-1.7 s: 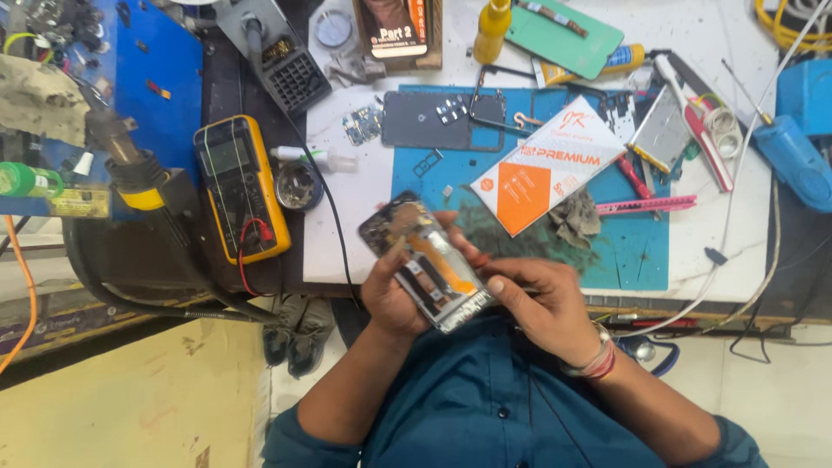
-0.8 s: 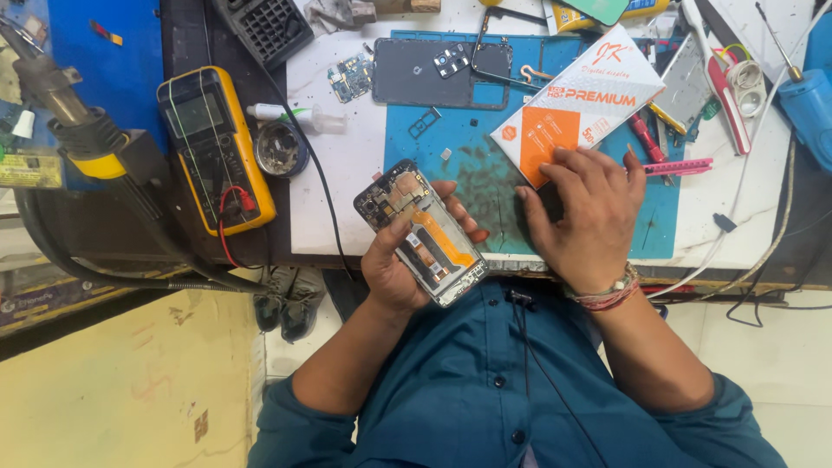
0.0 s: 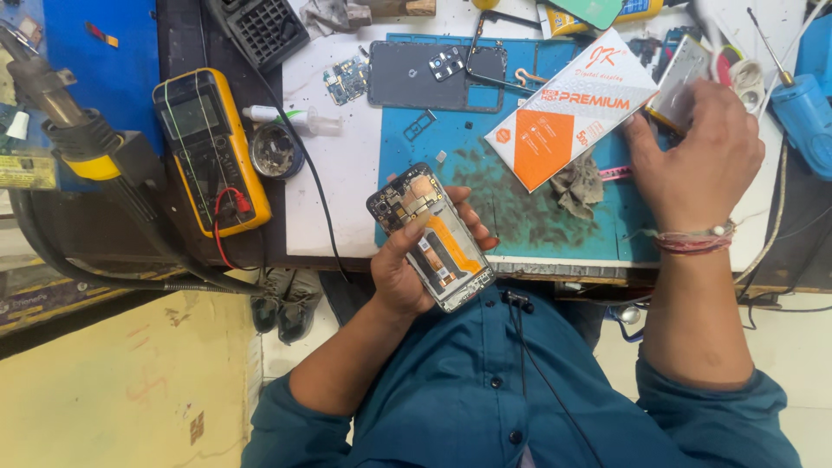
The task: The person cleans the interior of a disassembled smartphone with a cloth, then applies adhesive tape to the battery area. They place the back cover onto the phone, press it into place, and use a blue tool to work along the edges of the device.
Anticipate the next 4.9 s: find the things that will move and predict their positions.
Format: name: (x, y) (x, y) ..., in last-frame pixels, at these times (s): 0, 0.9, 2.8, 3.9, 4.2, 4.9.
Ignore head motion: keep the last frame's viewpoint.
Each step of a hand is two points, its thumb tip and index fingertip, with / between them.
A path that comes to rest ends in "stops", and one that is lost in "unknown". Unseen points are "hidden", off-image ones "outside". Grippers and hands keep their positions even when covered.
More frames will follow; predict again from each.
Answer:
opened smartphone: (430, 238) (441, 238) (462, 201) (459, 191) (485, 207) (500, 211)
silver phone battery: (681, 83) outside hidden (458, 194) (494, 216) (504, 219)
left hand: (413, 226)/(464, 188) (415, 224)/(466, 190) (382, 174)/(491, 150) (471, 187)/(485, 135) (508, 212)/(509, 161) (517, 227)/(526, 180)
right hand: (644, 135)/(688, 103) outside unknown

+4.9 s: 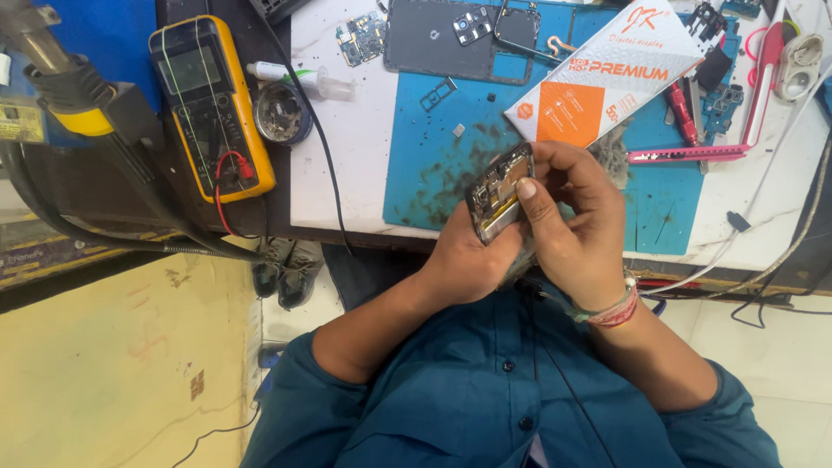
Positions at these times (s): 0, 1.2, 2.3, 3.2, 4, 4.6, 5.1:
opened smartphone: (504, 205) (510, 214) (506, 216) (401, 186) (394, 195) (488, 193) (535, 205)
silver phone battery: (510, 227) (515, 238) (514, 242) (423, 202) (417, 208) (506, 200) (547, 205)
white and orange box: (605, 78) (605, 78) (605, 78) (611, 71) (530, 179) (523, 183) (523, 183)
left hand: (521, 223)/(535, 173) (532, 238)/(542, 179) (524, 240)/(534, 185) (415, 186)/(412, 122) (378, 196)/(397, 125) (480, 199)/(484, 149) (499, 264)/(494, 231)
right hand: (523, 184)/(531, 153) (536, 197)/(540, 162) (530, 198)/(534, 170) (620, 115)/(698, 55) (594, 195)/(618, 187) (529, 255)/(534, 200) (609, 234)/(593, 218)

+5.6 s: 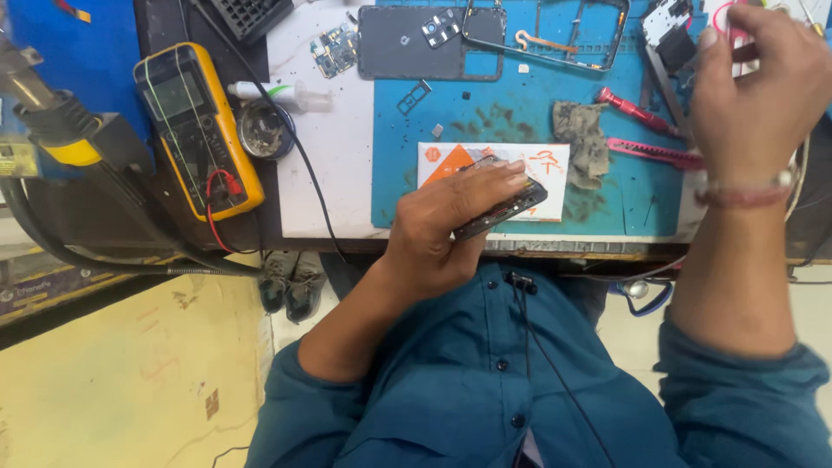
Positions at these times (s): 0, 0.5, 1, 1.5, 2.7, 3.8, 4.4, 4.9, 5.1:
opened smartphone: (487, 198) (492, 197) (475, 183) (471, 183) (466, 183) (463, 183) (458, 184) (455, 181) (454, 177)
red and white toothbrush: (741, 45) outside (550, 220) (554, 217) (523, 219) (538, 220) (544, 208) (534, 225) (536, 213)
left hand: (486, 210)/(517, 181) (496, 209)/(519, 188) (492, 201)/(517, 170) (482, 208)/(512, 163) (480, 207)/(504, 160) (478, 205)/(501, 161) (470, 207)/(499, 157) stops
right hand: (717, 63)/(722, 45) (758, 7)/outside (559, 232)/(553, 207) (553, 231)/(545, 210) (541, 241)/(520, 212) (571, 247)/(534, 214) (561, 240)/(530, 207) stops

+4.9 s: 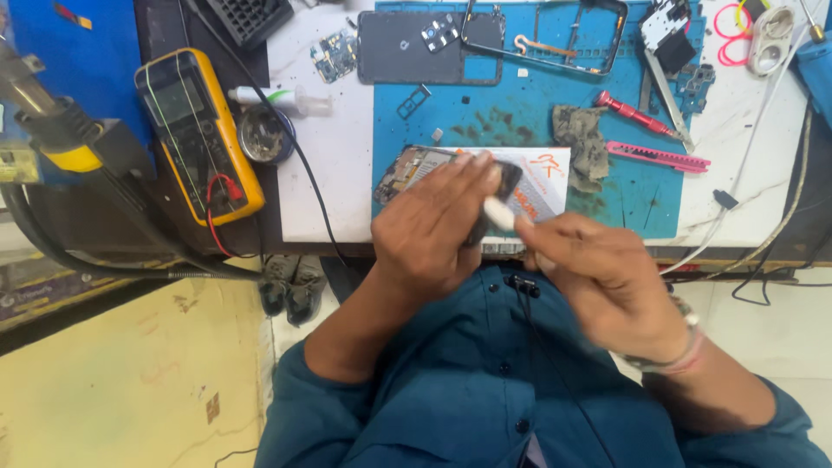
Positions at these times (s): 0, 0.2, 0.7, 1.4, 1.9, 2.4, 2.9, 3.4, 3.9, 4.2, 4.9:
opened smartphone: (449, 190) (447, 186) (442, 185) (462, 189) (460, 189) (464, 190) (471, 178) (495, 176) stops
silver phone battery: (435, 166) (437, 163) (429, 161) hidden hidden hidden (483, 177) (507, 176) stops
red and white toothbrush: (528, 234) (528, 222) (517, 224) (506, 302) (525, 229) (537, 226) (758, 65) (768, 74) stops
left hand: (470, 208)/(491, 160) (466, 212)/(490, 161) (462, 212)/(487, 158) (469, 204)/(490, 160) (469, 211)/(493, 163) (469, 220)/(495, 170) (535, 191)/(536, 148) (533, 243)/(523, 161) (507, 228)/(487, 124) (477, 209)/(433, 139) (440, 201)/(416, 166)
right hand: (553, 252)/(518, 217) (554, 248)/(521, 215) (552, 250)/(518, 215) (549, 317)/(518, 301) (551, 244)/(528, 222) (561, 232)/(532, 208) (703, 137)/(707, 105) (606, 120)/(612, 97) (708, 101)/(720, 69) (664, 59)/(685, 46) (594, 70)/(598, 50)

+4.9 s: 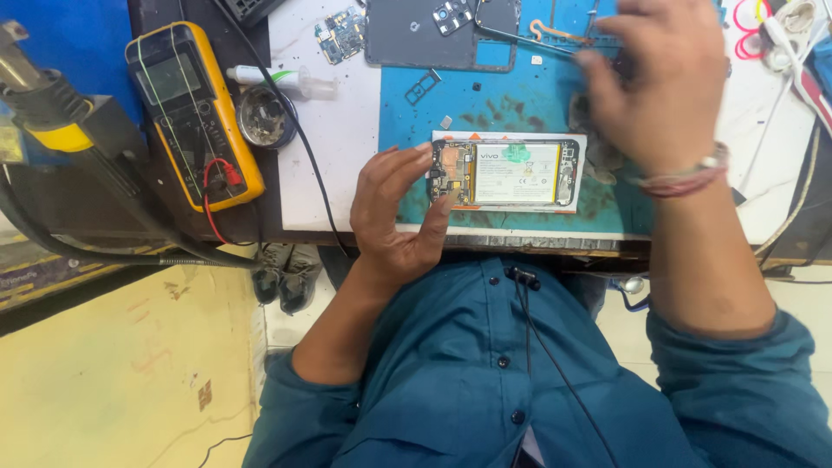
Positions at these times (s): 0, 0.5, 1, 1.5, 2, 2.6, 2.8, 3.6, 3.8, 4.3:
black phone mid-frame: (553, 20) (588, 13) (579, 79) (516, 166) (509, 172) stops
left hand: (447, 196)/(425, 159) (458, 192)/(424, 141) (519, 187)/(457, 83) (458, 209)/(471, 114) (470, 216)/(465, 159) (470, 211)/(460, 182) (471, 214)/(463, 180) (460, 215)/(446, 180) (466, 218)/(455, 184) (468, 218)/(460, 186)
right hand: (609, 64)/(615, 44) (575, 60)/(579, 51) (551, 168)/(542, 153) (518, 226)/(524, 209) (488, 220)/(486, 184) (490, 218)/(488, 187) stops

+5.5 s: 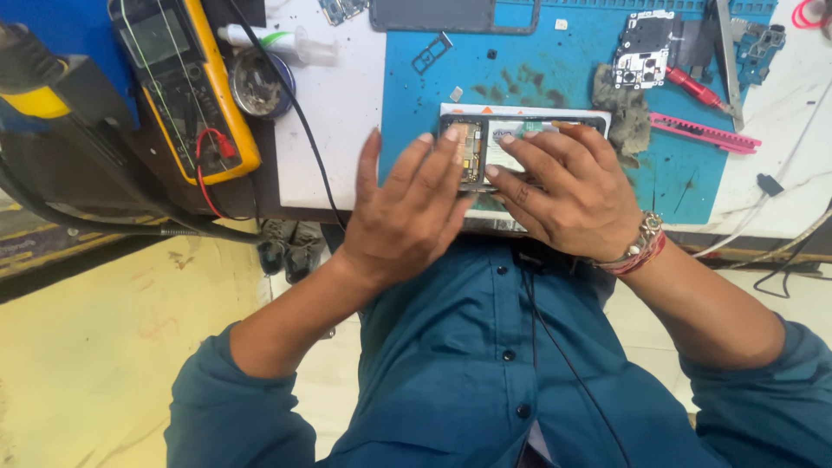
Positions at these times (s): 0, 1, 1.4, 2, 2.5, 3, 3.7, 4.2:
black phone mid-frame: (523, 156) (518, 157) (519, 161) (519, 155) (520, 155) (518, 150) (525, 156) (550, 145)
left hand: (467, 201)/(455, 158) (468, 201)/(468, 172) (464, 209)/(457, 165) (471, 205)/(463, 170) (467, 201)/(464, 168) (466, 209)/(455, 150) (479, 200)/(484, 92) (480, 206)/(447, 111)
right hand: (501, 198)/(493, 169) (500, 199)/(489, 171) (499, 198)/(491, 171) (499, 194)/(490, 169) (500, 195)/(493, 170) (497, 191)/(499, 158) (537, 209)/(574, 129) (558, 186)/(623, 138)

